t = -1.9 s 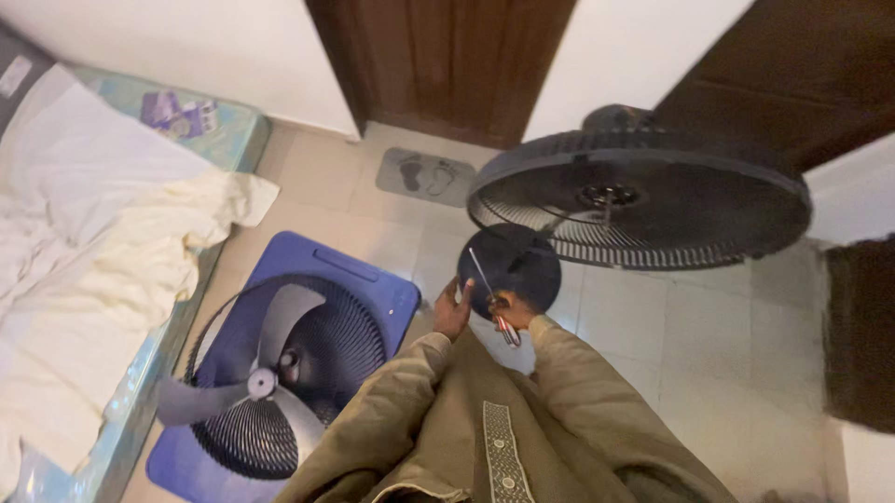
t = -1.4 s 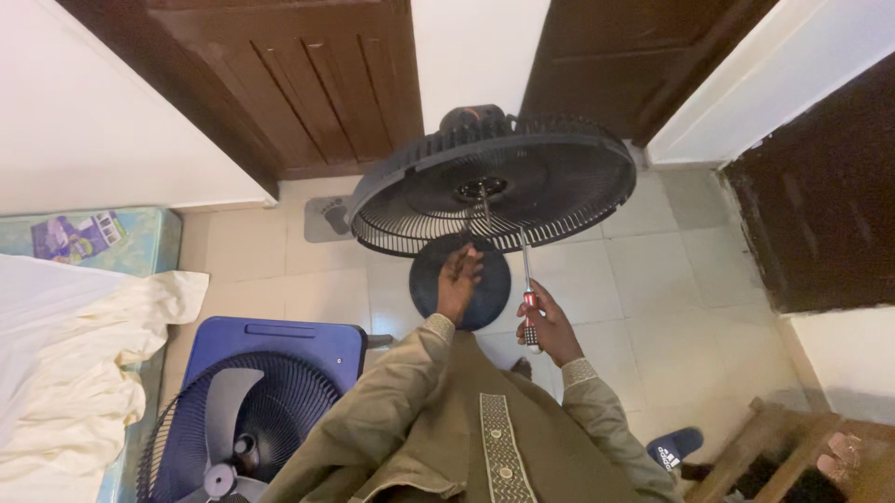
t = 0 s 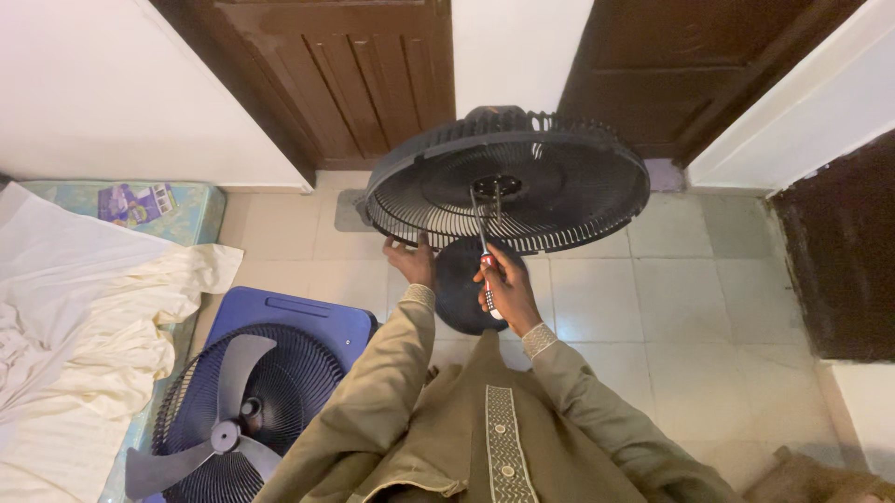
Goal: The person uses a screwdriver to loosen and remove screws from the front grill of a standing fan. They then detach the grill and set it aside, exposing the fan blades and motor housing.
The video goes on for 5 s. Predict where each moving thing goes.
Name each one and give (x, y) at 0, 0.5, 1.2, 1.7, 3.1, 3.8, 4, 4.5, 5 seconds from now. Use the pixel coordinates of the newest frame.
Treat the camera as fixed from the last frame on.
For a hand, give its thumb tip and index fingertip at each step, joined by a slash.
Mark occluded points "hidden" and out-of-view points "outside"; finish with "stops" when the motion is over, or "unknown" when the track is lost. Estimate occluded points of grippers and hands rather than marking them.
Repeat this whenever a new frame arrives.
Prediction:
screwdriver with stars-and-stripes handle: (487, 260) (484, 259) (486, 265) (482, 263) (462, 256) (460, 258) (462, 256) (455, 254) (463, 252)
left hand: (424, 233)/(391, 233) (398, 221)/(353, 201) (384, 220)/(372, 202) (382, 219)/(373, 196) (460, 231)/(462, 228) (458, 234)/(469, 235) (459, 233)/(470, 232) (456, 228)/(462, 236) (460, 228)/(465, 228)
right hand: (483, 266)/(485, 246) (481, 263)/(483, 243) (484, 270)/(485, 248) (492, 256)/(467, 263) (465, 273)/(453, 274) (464, 276)/(450, 274) (448, 280)/(459, 275) (450, 281)/(445, 277) (461, 271)/(454, 269)

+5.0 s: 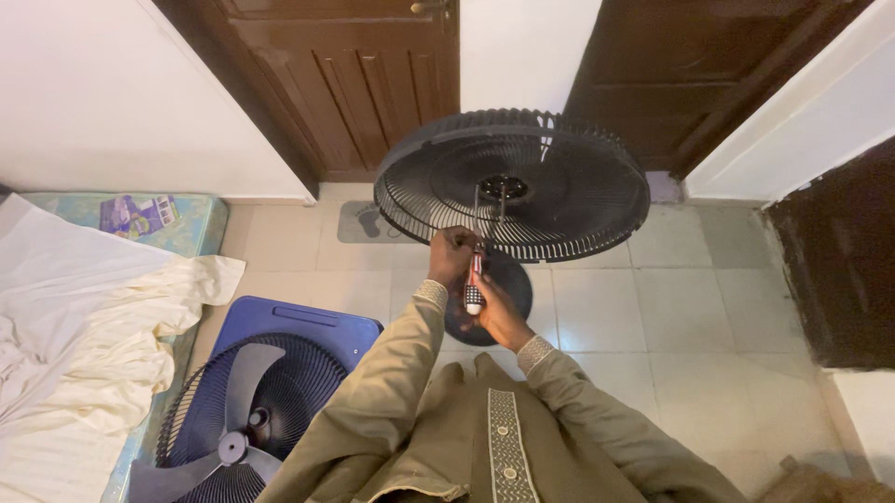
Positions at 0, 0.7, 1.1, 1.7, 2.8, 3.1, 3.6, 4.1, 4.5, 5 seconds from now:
left hand: (473, 236)/(478, 236) (473, 238)/(479, 237) (485, 239)/(495, 240) (479, 240)/(486, 239) (476, 232)/(482, 230) (475, 234)/(480, 236) (473, 232)/(487, 229) (475, 226)/(487, 226) stops
right hand: (476, 278)/(468, 277) (479, 282)/(470, 279) (477, 280)/(474, 277) (479, 300)/(470, 288) (468, 287)/(472, 277) (463, 287)/(459, 285) (465, 287)/(468, 284) (483, 276)/(475, 275) (470, 283)/(478, 274) (473, 280)/(478, 266)

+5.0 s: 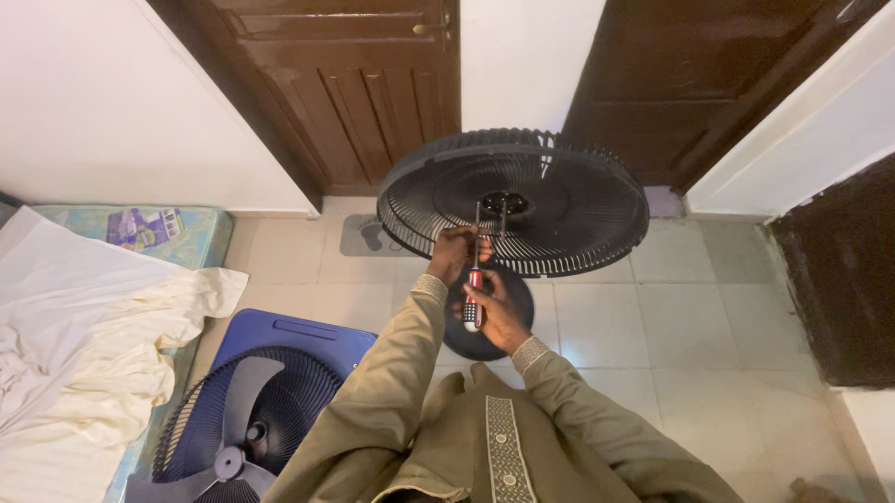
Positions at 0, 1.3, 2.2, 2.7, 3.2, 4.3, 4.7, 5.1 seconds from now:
right hand: (470, 288)/(476, 275) (465, 299)/(465, 291) stops

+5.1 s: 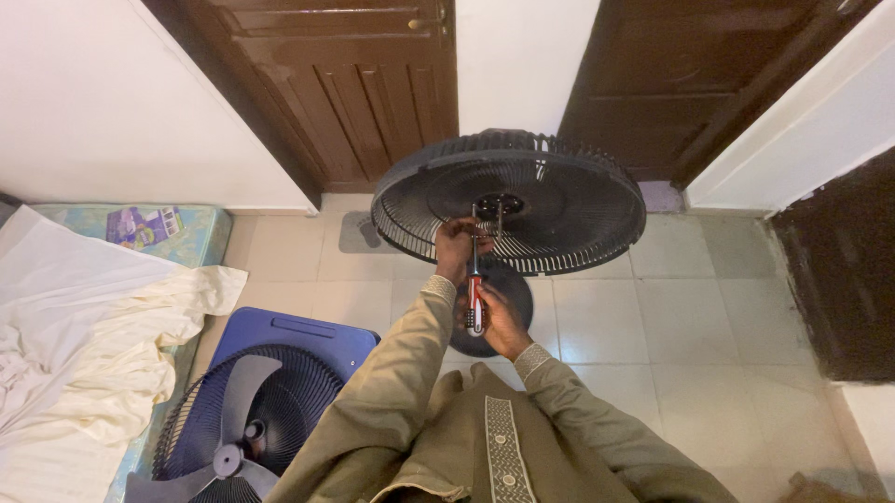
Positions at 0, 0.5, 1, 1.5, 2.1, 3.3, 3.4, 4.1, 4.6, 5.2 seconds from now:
screwdriver with stars-and-stripes handle: (474, 279) (474, 274) (467, 267) (477, 271) (475, 276) (498, 299) (498, 301) (451, 323) (363, 340) (336, 349)
left hand: (466, 234)/(476, 221) (469, 225)/(476, 219) (470, 225)/(477, 230) (479, 224)/(476, 229) (470, 237)/(480, 228) (484, 229)/(498, 230) (476, 230)/(490, 231) (435, 320)/(446, 319) (360, 361)/(365, 359) (319, 376)/(322, 378)
right hand: (481, 288)/(468, 284) (470, 283)/(470, 277) (474, 279)/(466, 277) (466, 292)/(476, 277) (473, 292)/(474, 283) (493, 311)/(488, 298) (493, 313)/(487, 300) (445, 333)/(440, 324) (359, 350)/(354, 342) (330, 358)/(331, 350)

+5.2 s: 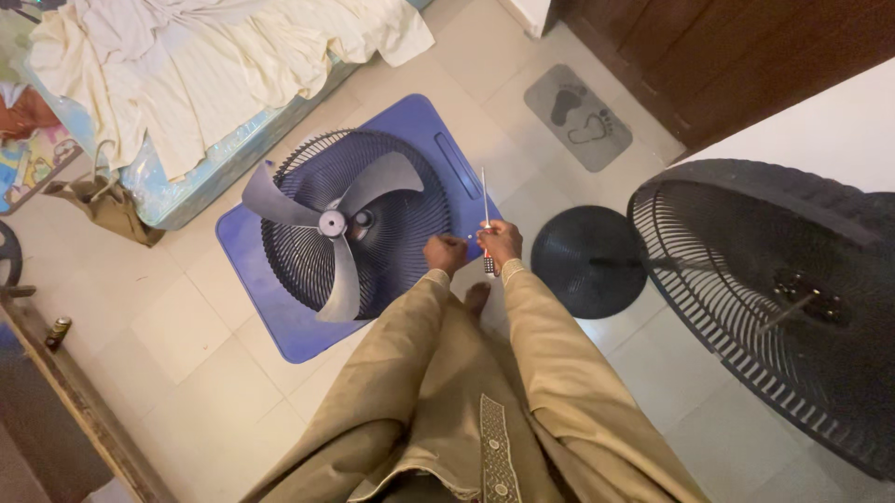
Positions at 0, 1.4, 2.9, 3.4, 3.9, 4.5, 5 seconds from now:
screwdriver with stars-and-stripes handle: (487, 228) (484, 226) (636, 348) (696, 359) (721, 342) (717, 348) (712, 351)
left hand: (455, 235)/(453, 238) (459, 227)/(459, 219) (658, 340)/(651, 342) (721, 303)/(726, 304) (764, 313)/(768, 319) (781, 308)/(756, 307) (780, 321)/(764, 321)
right hand: (478, 232)/(481, 224) (475, 231)/(480, 225) (617, 353)/(633, 340) (691, 370)/(685, 352) (719, 346)/(699, 338) (722, 351)/(703, 346) (721, 356)/(700, 345)

